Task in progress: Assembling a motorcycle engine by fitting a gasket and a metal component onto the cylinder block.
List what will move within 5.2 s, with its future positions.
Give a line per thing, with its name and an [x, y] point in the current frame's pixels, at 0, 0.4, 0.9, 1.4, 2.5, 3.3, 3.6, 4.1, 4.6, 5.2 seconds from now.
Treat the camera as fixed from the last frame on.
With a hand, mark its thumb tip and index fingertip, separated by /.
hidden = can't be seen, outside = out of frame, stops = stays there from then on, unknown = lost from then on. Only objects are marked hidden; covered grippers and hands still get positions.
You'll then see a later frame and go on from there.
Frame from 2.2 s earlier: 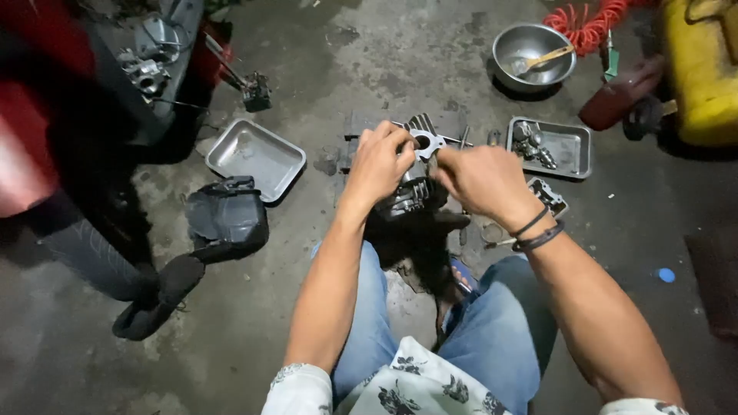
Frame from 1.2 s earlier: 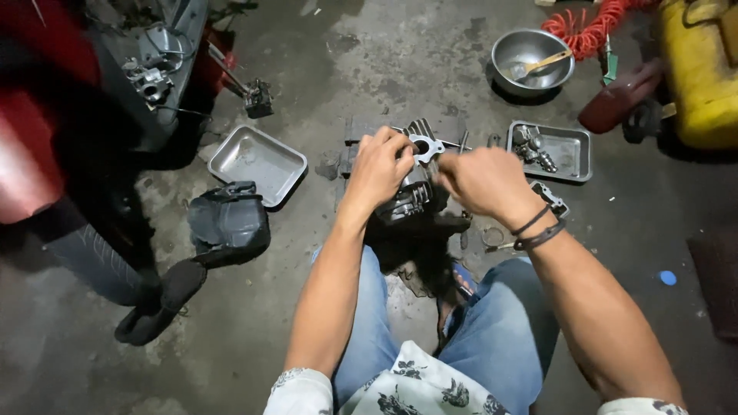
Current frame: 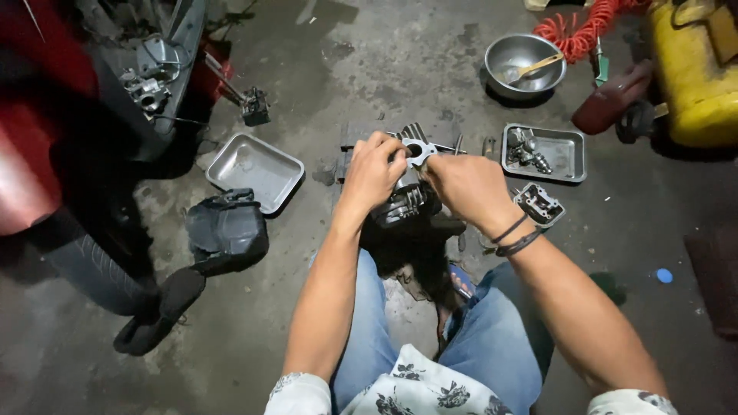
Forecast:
thin metal scraper tool: [427, 168] [460, 153] [480, 157] [469, 158] [472, 161] [471, 159] [468, 162] [464, 165] [460, 176] [463, 175]
left hand: [404, 155]/[406, 156] [399, 152]/[404, 153] [420, 157]/[407, 144] [416, 185]/[397, 135] [411, 170]/[400, 131] [408, 169]/[395, 132] [404, 149]/[390, 130] [408, 161]/[392, 132] [406, 159]/[390, 132] [391, 135]/[387, 118]
right hand: [435, 175]/[439, 176] [468, 159]/[475, 162] [472, 157]/[470, 150] [466, 162]/[466, 153] [463, 160]/[467, 154] [466, 158]/[470, 154] [461, 166]/[463, 158] [458, 169]/[459, 161] [456, 178]/[460, 173] [459, 172]/[461, 166]

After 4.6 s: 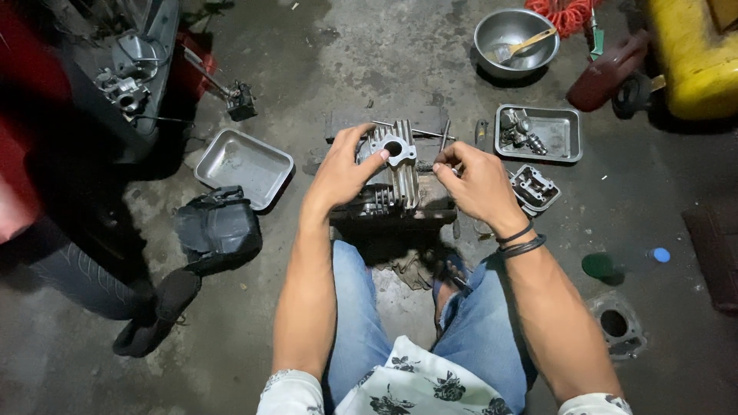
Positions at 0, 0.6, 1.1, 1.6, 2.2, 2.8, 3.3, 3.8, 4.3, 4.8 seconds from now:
thin metal scraper tool: [442, 168] [445, 167] [447, 154] [445, 154] [448, 149] [424, 149] [426, 151] [421, 146] hidden hidden
left hand: [387, 153]/[371, 127] [368, 130]/[365, 113] [344, 120]/[342, 112] [345, 124]/[344, 115] [350, 127]/[346, 131] [411, 168]/[404, 133] [395, 151]/[389, 140] [389, 145]/[390, 126] [397, 161]/[398, 150] [396, 161]/[397, 152]
right hand: [438, 171]/[442, 166] [441, 165]/[443, 158] [442, 157]/[443, 148] [438, 155]/[438, 151] [446, 154]/[446, 145] [434, 152]/[435, 143] [425, 157]/[429, 146] [417, 146]/[409, 135] [410, 155]/[403, 144] [393, 142]/[412, 153]

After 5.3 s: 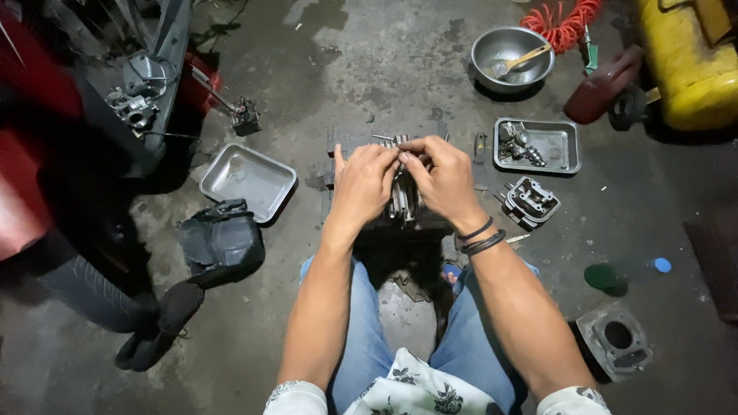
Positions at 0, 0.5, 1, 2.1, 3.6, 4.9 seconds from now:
left hand: [396, 165]/[400, 160] [397, 171]/[398, 167] [399, 173]/[404, 153] [400, 172]/[407, 145] [388, 182]/[372, 137] [412, 212]/[381, 160]
right hand: [403, 156]/[402, 148] [400, 160]/[407, 155] [399, 158]/[409, 152] [399, 158]/[411, 156] [405, 156]/[401, 149] [415, 169]/[416, 165]

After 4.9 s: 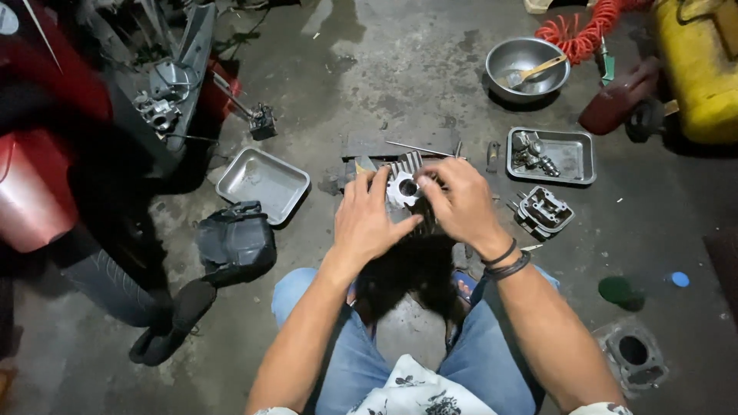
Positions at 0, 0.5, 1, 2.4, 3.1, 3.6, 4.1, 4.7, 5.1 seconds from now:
finned metal cylinder head: [404, 196] [398, 207] stops
left hand: [416, 222]/[386, 169] [408, 243]/[388, 192] stops
right hand: [419, 179]/[421, 175] [407, 215]/[410, 207] [400, 210]/[409, 208] [407, 191]/[414, 193] [405, 195]/[413, 197] [405, 200]/[417, 199] [413, 198]/[420, 197] [404, 207]/[411, 205] [410, 199]/[410, 197]

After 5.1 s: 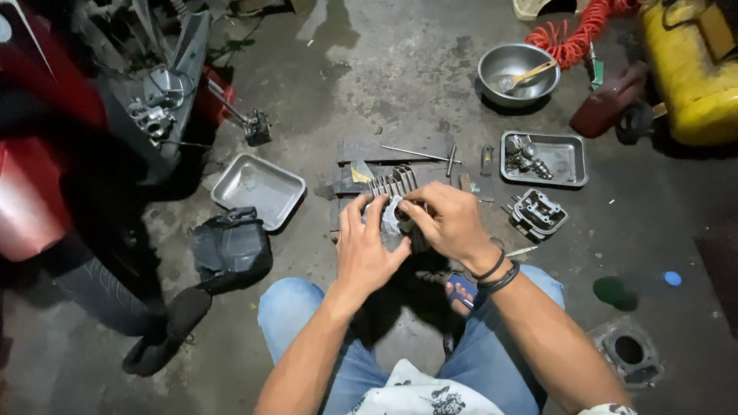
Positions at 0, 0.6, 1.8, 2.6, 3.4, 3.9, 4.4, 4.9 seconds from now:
left hand: [405, 244]/[386, 198] [408, 242]/[388, 198] [406, 235]/[385, 192] [404, 215]/[381, 177] stops
right hand: [406, 202]/[406, 201] [407, 205]/[407, 202] [406, 207]/[409, 200] [415, 184]/[406, 175] [410, 183]/[407, 173] stops

